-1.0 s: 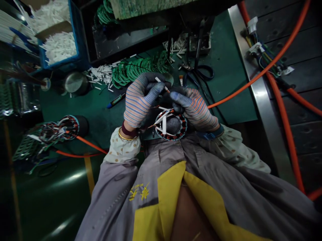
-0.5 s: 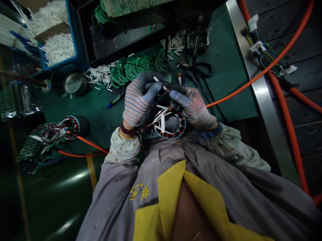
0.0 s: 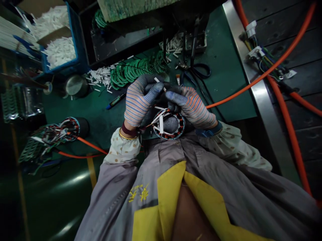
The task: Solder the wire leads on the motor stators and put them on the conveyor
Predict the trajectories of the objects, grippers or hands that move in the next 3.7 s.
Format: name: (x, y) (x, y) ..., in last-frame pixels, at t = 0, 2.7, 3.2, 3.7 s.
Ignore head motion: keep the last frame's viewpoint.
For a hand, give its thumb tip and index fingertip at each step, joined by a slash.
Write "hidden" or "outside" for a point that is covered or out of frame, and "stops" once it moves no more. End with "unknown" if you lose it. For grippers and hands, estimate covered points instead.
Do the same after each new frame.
black soldering iron: (194, 42) (189, 96) (178, 92) (186, 112)
short white insulating sleeve: (159, 82) (163, 102) stops
left hand: (167, 84)/(161, 83) (169, 94)/(164, 96) (165, 89)/(160, 93) (161, 92)/(157, 89)
right hand: (159, 89)/(170, 103) (183, 86)/(180, 79) (170, 92)/(168, 87) (177, 118)/(177, 115)

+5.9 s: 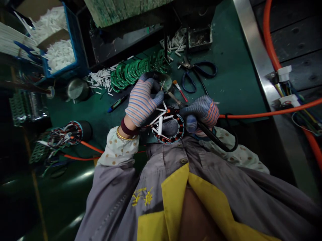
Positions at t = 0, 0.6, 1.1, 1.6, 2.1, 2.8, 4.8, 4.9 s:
black soldering iron: (190, 115) (194, 110) (178, 95) (194, 111) (190, 114) (193, 114) (190, 113) (190, 112)
left hand: (164, 94)/(155, 93) (162, 92)/(159, 90) (167, 91)/(159, 92) (165, 88)/(158, 89) (167, 90)/(160, 89) (162, 94)/(157, 90) (159, 89)/(158, 90) (160, 89)/(159, 89)
right hand: (174, 115)/(178, 115) (176, 107)/(173, 102) (169, 95)/(165, 87) (178, 105)/(174, 103) (175, 113)/(173, 112) (179, 115)/(178, 114) (172, 116)/(177, 112) (173, 118)/(176, 111)

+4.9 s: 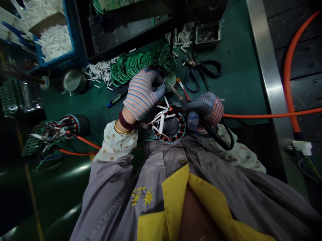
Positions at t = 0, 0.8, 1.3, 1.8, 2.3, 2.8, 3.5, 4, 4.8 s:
black soldering iron: (192, 112) (182, 93) (192, 109) (192, 108) (194, 106) (192, 106) (194, 108) (201, 79) (209, 40)
blue-handled wire snips: (200, 70) (200, 70) (200, 70) (200, 70) (200, 70) (200, 70) (200, 70) (200, 70) (193, 100)
curved green circuit board: hidden hidden hidden hidden hidden hidden hidden (155, 79) (165, 70)
right hand: (175, 117)/(177, 110) (171, 86)/(169, 78) (175, 109)/(176, 107) (181, 109)/(177, 107) (185, 109)/(176, 105) (179, 108)/(176, 106) (183, 113)/(177, 109) unknown

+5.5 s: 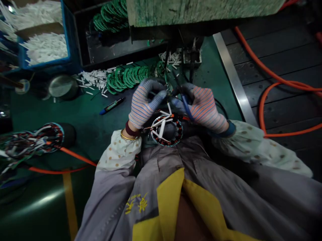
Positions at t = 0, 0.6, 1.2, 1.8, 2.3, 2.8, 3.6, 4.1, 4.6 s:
motor stator with orange cable: (167, 130) (167, 130) (167, 130) (170, 131) (237, 98) (290, 77) (293, 90) stops
motor stator with orange cable: hidden hidden hidden hidden hidden hidden (264, 32) (217, 81) (172, 128)
blue-handled wire snips: (185, 102) (195, 102) (190, 102) (191, 97) stops
curved green circuit board: (168, 83) (167, 87) (167, 95) (167, 95) (275, 62) outside outside hidden hidden
left hand: (169, 90)/(161, 89) (163, 81)/(159, 89) (130, 90)/(126, 92) (151, 135)/(151, 133) (152, 93)/(153, 90) (173, 68)/(171, 75) (127, 102)/(127, 100) (121, 97)/(122, 94) unknown
right hand: (172, 101)/(173, 94) (192, 108)/(191, 100) (194, 114)/(189, 110) (176, 140)/(166, 142) (223, 112)/(226, 96) (269, 78)/(273, 80) (263, 24)/(265, 30) unknown

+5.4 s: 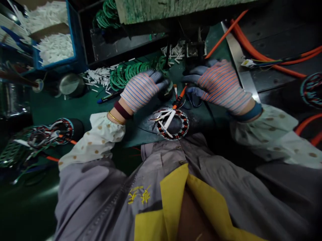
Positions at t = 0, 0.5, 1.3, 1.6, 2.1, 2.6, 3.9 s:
small red-handled brush: (176, 92) (176, 92) (176, 92) (176, 92) (176, 92) (176, 92) (186, 100)
short white insulating sleeve: hidden hidden hidden hidden (164, 89) hidden (172, 105)
left hand: (158, 89)/(165, 86) (170, 117)/(169, 112) (174, 101)/(169, 97) (159, 81)/(155, 80) (169, 86)/(163, 86) (181, 102)/(169, 103) (163, 86)/(163, 81)

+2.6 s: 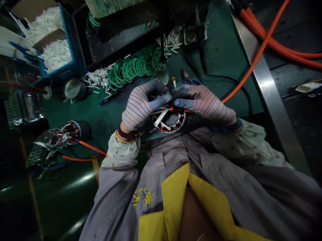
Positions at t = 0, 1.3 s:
small red-handled brush: (174, 82) (184, 94)
left hand: (176, 96)/(166, 98) (159, 80)/(160, 75)
right hand: (171, 100)/(171, 102) (181, 97)/(178, 94)

